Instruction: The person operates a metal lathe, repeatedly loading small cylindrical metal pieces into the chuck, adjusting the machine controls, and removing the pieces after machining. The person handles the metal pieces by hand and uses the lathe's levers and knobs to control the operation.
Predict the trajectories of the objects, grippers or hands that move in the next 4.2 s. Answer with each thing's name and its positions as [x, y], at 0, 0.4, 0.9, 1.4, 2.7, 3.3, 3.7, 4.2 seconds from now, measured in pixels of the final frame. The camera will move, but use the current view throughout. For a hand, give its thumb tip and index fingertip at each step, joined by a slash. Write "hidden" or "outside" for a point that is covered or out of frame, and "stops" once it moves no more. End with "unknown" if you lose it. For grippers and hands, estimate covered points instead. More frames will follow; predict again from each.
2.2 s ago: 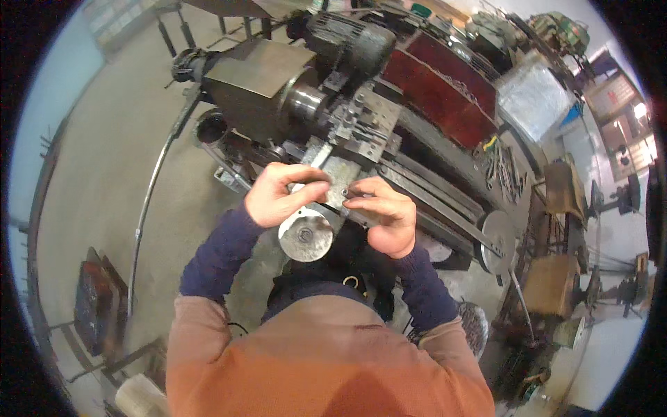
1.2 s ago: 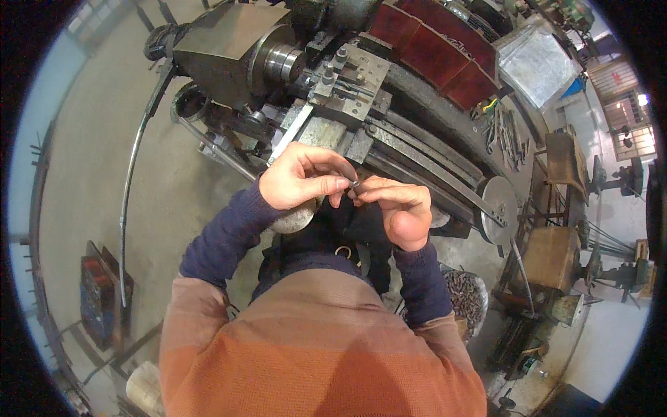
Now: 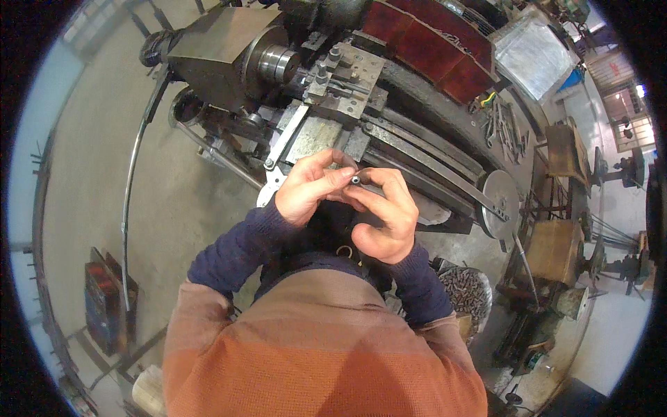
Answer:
small cylindrical metal piece: [355, 179] [359, 180] [358, 181] [429, 103] hidden hidden hidden hidden
small cylindrical metal piece: hidden hidden hidden hidden hidden hidden [457, 244] [397, 203]
left hand: [348, 173]/[356, 165] [352, 180]/[358, 166] [351, 172]/[358, 170] [307, 160]/[316, 155] [231, 127]/[234, 117] [238, 135]/[240, 126] [297, 140]/[303, 126] [378, 200]/[380, 201]
right hand: [357, 224]/[354, 187] [356, 221]/[353, 191] [364, 221]/[356, 190] [431, 139]/[431, 110] [448, 326]/[453, 329] [450, 321]/[454, 324] [442, 284]/[450, 253] [402, 257]/[392, 211]

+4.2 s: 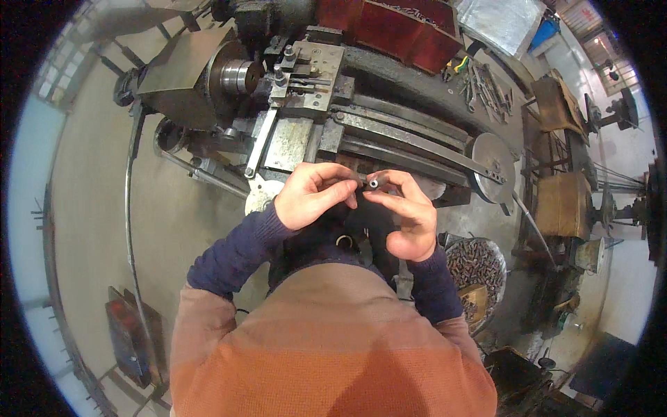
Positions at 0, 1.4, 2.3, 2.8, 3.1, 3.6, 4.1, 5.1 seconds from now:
small cylindrical metal piece: [373, 185] [356, 182] [347, 183] [344, 182] [345, 183] [344, 188] [340, 181] [319, 181]
left hand: [354, 186]/[357, 186] [347, 183]/[351, 189] [334, 176]/[349, 195] [333, 179]/[351, 193] [332, 179]/[350, 195] [332, 181]/[342, 194] [326, 179]/[337, 198] [304, 173]/[325, 196]
right hand: [386, 238]/[370, 193] [369, 234]/[359, 192] [365, 226]/[347, 190] [355, 218]/[345, 192] [358, 223]/[345, 193] [353, 230]/[343, 194] [350, 227]/[340, 190] [336, 219]/[318, 188]

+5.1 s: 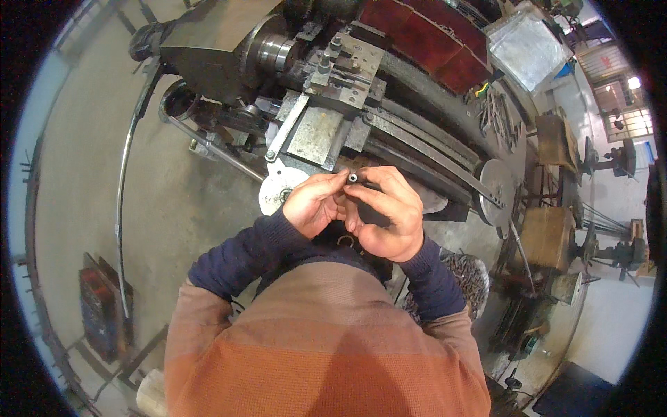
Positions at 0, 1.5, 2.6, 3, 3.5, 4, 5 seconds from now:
small cylindrical metal piece: [353, 178] [299, 65] hidden hidden hidden hidden hidden
long curved chuck clamping lever: [127, 140] [133, 145] [100, 153] stops
cross-slide lever with shiny disc: [213, 149] [213, 149] [217, 158] [217, 153] [220, 162] [220, 163] [213, 155]
carriage feed lever with grey disc: [522, 252] [522, 252] [522, 252] [514, 240] [498, 259] [493, 264] [514, 246]
left hand: [338, 167]/[355, 194] [127, 193]/[119, 191] [187, 148]/[186, 142] [177, 131]/[176, 132] [191, 126]/[187, 127] [190, 123]/[187, 126] [184, 120]/[181, 121]
right hand: [364, 219]/[356, 186] [311, 78]/[308, 68] [454, 165]/[455, 138] [507, 246]/[515, 237] [491, 273]/[495, 273] [484, 284]/[489, 288] [512, 255]/[516, 258]

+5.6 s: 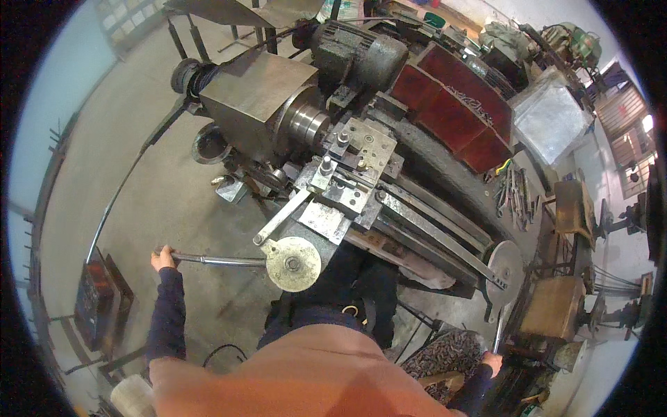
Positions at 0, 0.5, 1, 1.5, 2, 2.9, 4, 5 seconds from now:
small cylindrical metal piece: hidden hidden hidden hidden hidden hidden [344, 228] [309, 190]
long curved chuck clamping lever: [127, 175] [127, 175] [127, 175] [127, 175] [127, 175] [141, 182] stops
carriage feed lever with grey disc: [498, 336] [490, 340] [494, 329] [521, 315] [524, 329] stops
left hand: [165, 244]/[161, 244] [168, 227]/[164, 224] [165, 227]/[163, 227] [186, 193]/[182, 188] [236, 185]/[230, 183] [140, 196]/[133, 197] [334, 217]/[347, 237] [297, 198]/[302, 196]
right hand: [489, 353]/[493, 358] [478, 358]/[483, 364] [484, 342]/[494, 338] [517, 319]/[528, 316] [489, 330]/[495, 327] [326, 136]/[330, 131] [355, 268]/[346, 239] [332, 209]/[322, 192]

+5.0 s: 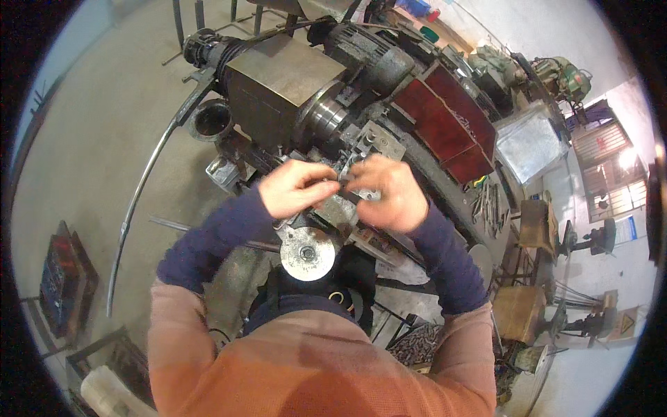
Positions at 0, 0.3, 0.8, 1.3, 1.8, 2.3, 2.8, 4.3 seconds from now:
small cylindrical metal piece: [343, 182] [345, 132] [340, 133] [348, 138] hidden hidden hidden hidden
long curved chuck clamping lever: [154, 156] [154, 156] [151, 158] [121, 138] [128, 139] stops
cross-slide lever with shiny disc: [188, 227] [188, 227] [188, 227] [188, 227] [188, 227] [188, 227] [207, 241] [215, 229]
carriage feed lever with grey disc: [496, 323] [496, 323] [496, 323] [496, 323] [496, 323] [493, 309] [476, 324] [490, 322]
left hand: [333, 188]/[332, 187] [176, 155]/[174, 134] [143, 194]/[134, 188] [104, 154]/[105, 151] [221, 171]/[219, 157] [182, 174]/[182, 163] [149, 222]/[154, 219] [212, 166]/[206, 161]
right hand: [363, 202]/[355, 185] [352, 138]/[355, 135] [349, 140]/[343, 131] [354, 140]/[352, 133] [457, 224]/[458, 207] [485, 308]/[492, 299] [472, 334]/[477, 335] [473, 323]/[488, 317]

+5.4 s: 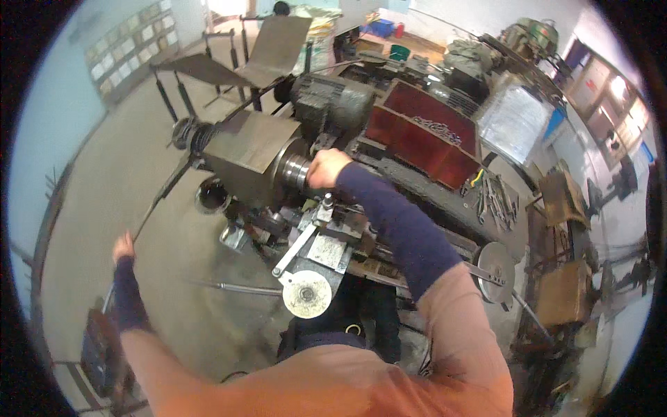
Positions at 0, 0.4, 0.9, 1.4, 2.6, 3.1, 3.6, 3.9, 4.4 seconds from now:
small cylindrical metal piece: hidden hidden hidden hidden hidden [416, 292] [393, 279] [392, 278] [387, 279]
long curved chuck clamping lever: [139, 231] [182, 222] [180, 203] hidden hidden [191, 217] stops
left hand: [139, 226]/[136, 222] [171, 252]/[165, 263] [173, 228]/[166, 216] [215, 193]/[217, 179] [247, 220]/[254, 205] [371, 292]/[380, 283] [381, 285]/[383, 286] [382, 279]/[381, 292] [378, 275]/[380, 292]
right hand: [325, 181]/[325, 173] [339, 171]/[342, 164] [481, 204]/[484, 184] [479, 385]/[481, 388] [463, 392]/[470, 390] [422, 333]/[412, 299] [405, 323]/[392, 287] [401, 321]/[391, 286] [389, 320]/[386, 285]

